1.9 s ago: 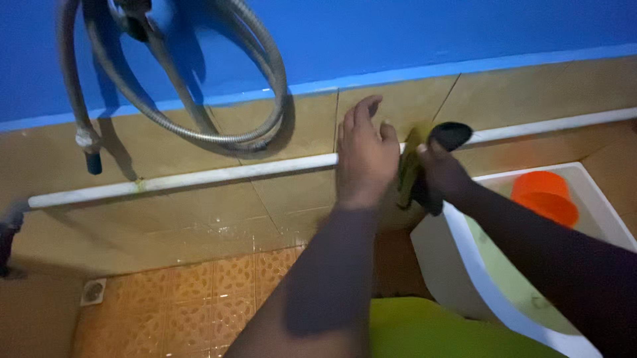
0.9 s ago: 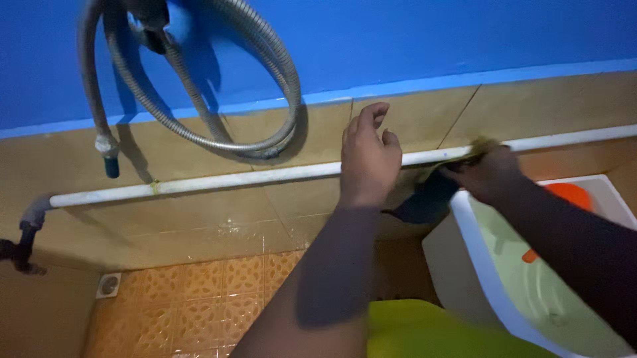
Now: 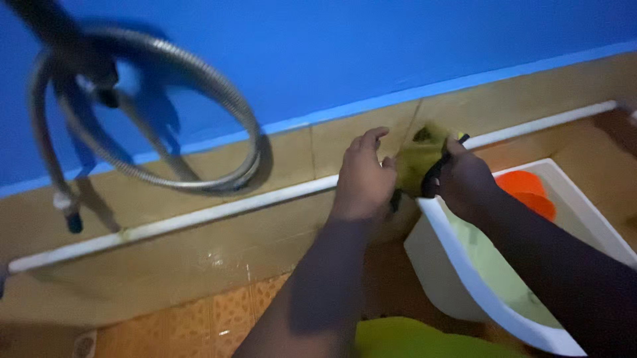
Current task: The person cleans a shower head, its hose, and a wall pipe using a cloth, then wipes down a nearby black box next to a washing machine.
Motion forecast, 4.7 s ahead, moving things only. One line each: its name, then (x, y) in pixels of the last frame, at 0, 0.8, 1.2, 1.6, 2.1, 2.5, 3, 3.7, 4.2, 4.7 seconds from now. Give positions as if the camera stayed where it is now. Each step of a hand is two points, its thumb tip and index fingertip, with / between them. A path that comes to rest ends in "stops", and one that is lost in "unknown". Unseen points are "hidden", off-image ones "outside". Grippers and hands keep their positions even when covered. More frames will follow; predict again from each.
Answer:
yellow-green and gray cloth: (421, 162) (567, 158) outside outside outside outside outside outside outside outside
left hand: (388, 161)/(382, 131) (535, 164)/(540, 145) outside outside outside outside outside outside outside outside
right hand: (449, 136)/(420, 137) (605, 150)/(555, 150) outside/(635, 178) outside outside outside outside outside outside outside

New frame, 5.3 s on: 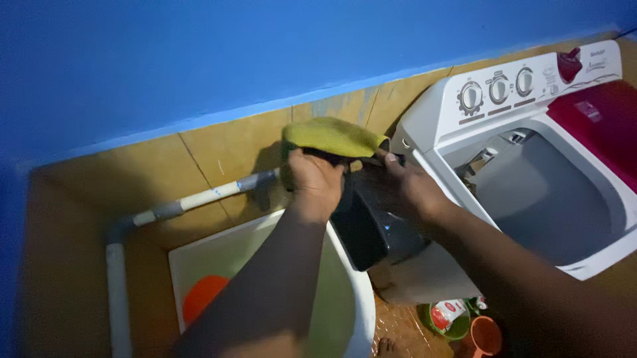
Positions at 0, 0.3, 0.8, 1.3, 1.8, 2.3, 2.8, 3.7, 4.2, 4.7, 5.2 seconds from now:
yellow-green and gray cloth: (328, 142) (318, 139) (334, 157) (334, 166) (328, 165) (333, 161) (335, 159) (330, 162) (325, 157) (325, 156) (318, 161)
left hand: (295, 143)/(317, 131) (275, 122)/(302, 100) (351, 150)/(343, 157) (353, 177)/(344, 179) (352, 170)/(343, 171) (350, 171)/(340, 172) (351, 168)/(342, 168) (341, 190)/(340, 178) (340, 185)/(336, 178) (339, 178)/(333, 175) (327, 175)/(322, 176)
right hand: (388, 154)/(367, 161) (386, 175)/(393, 159) (404, 177)/(423, 138) (406, 180)/(421, 143) (409, 194)/(421, 152) (449, 198)/(461, 165) (458, 214)/(459, 177) (438, 193)/(444, 162) (446, 218)/(454, 165) (440, 203)/(454, 159) (422, 149)/(430, 106)

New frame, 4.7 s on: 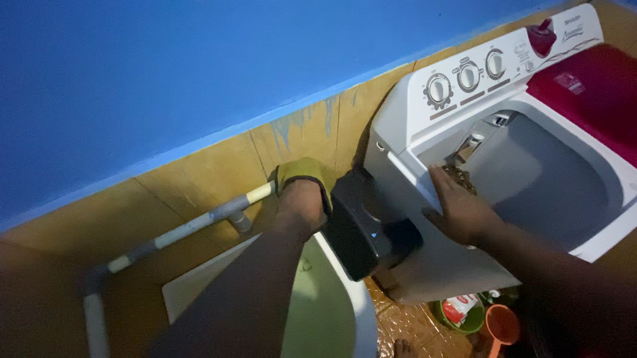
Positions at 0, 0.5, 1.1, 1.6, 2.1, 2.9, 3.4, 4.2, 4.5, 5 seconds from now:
yellow-green and gray cloth: (304, 176) (297, 181) (295, 180) (305, 177) (291, 178) (284, 178) (289, 182) (307, 185) (310, 184) (305, 195)
left hand: (319, 197)/(314, 194) (308, 195)/(304, 196) (311, 203)/(304, 198) (316, 204)/(312, 200) (313, 190)/(310, 187) (296, 187)/(294, 190) (301, 190)/(298, 192) (321, 192)/(316, 192) (328, 191)/(322, 191) (322, 197)/(316, 196)
right hand: (425, 213)/(435, 166) (399, 160)/(403, 113) (381, 163)/(382, 122) (357, 184)/(356, 140) (356, 187)/(357, 140) (366, 199)/(369, 148) (364, 194)/(369, 144) (377, 206)/(385, 158) (376, 204)/(384, 159) (374, 209)/(377, 166)

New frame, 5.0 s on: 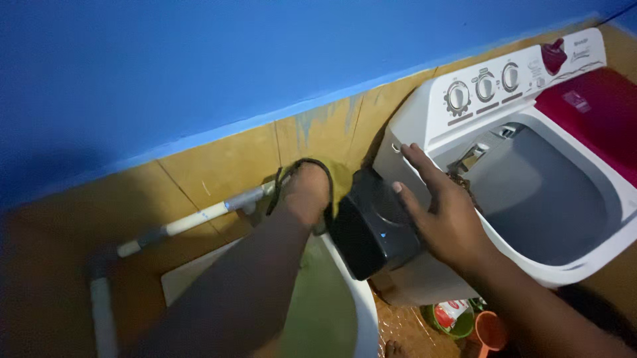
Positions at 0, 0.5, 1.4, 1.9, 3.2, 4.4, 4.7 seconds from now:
yellow-green and gray cloth: (317, 179) (301, 196) (334, 176) (335, 172) (307, 134) (338, 170) (343, 170)
left hand: (334, 182)/(327, 181) (311, 197)/(303, 195) (345, 185)/(334, 181) (346, 179)/(336, 173) (330, 139)/(311, 106) (318, 200)/(355, 171) (333, 173)/(343, 146)
right hand: (400, 189)/(406, 147) (402, 192)/(407, 152) (422, 186)/(429, 144) (415, 194)/(423, 155) (413, 202)/(422, 174) (407, 204)/(413, 167) (405, 202)/(410, 166)

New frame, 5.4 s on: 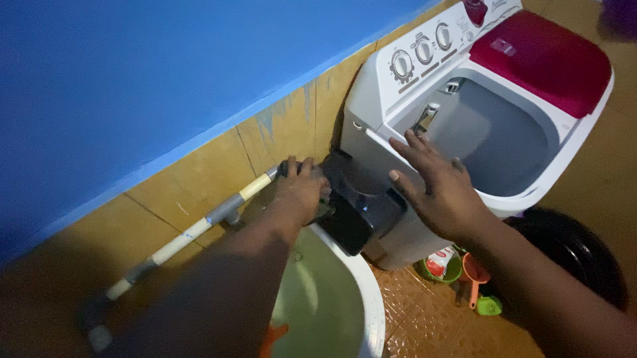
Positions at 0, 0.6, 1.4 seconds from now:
yellow-green and gray cloth: (312, 189) (319, 187) (323, 172)
left hand: (300, 213)/(324, 182) (305, 190)/(322, 168) (317, 166)/(306, 150)
right hand: (392, 181)/(390, 139) (402, 172)/(400, 139) (388, 176)/(384, 140)

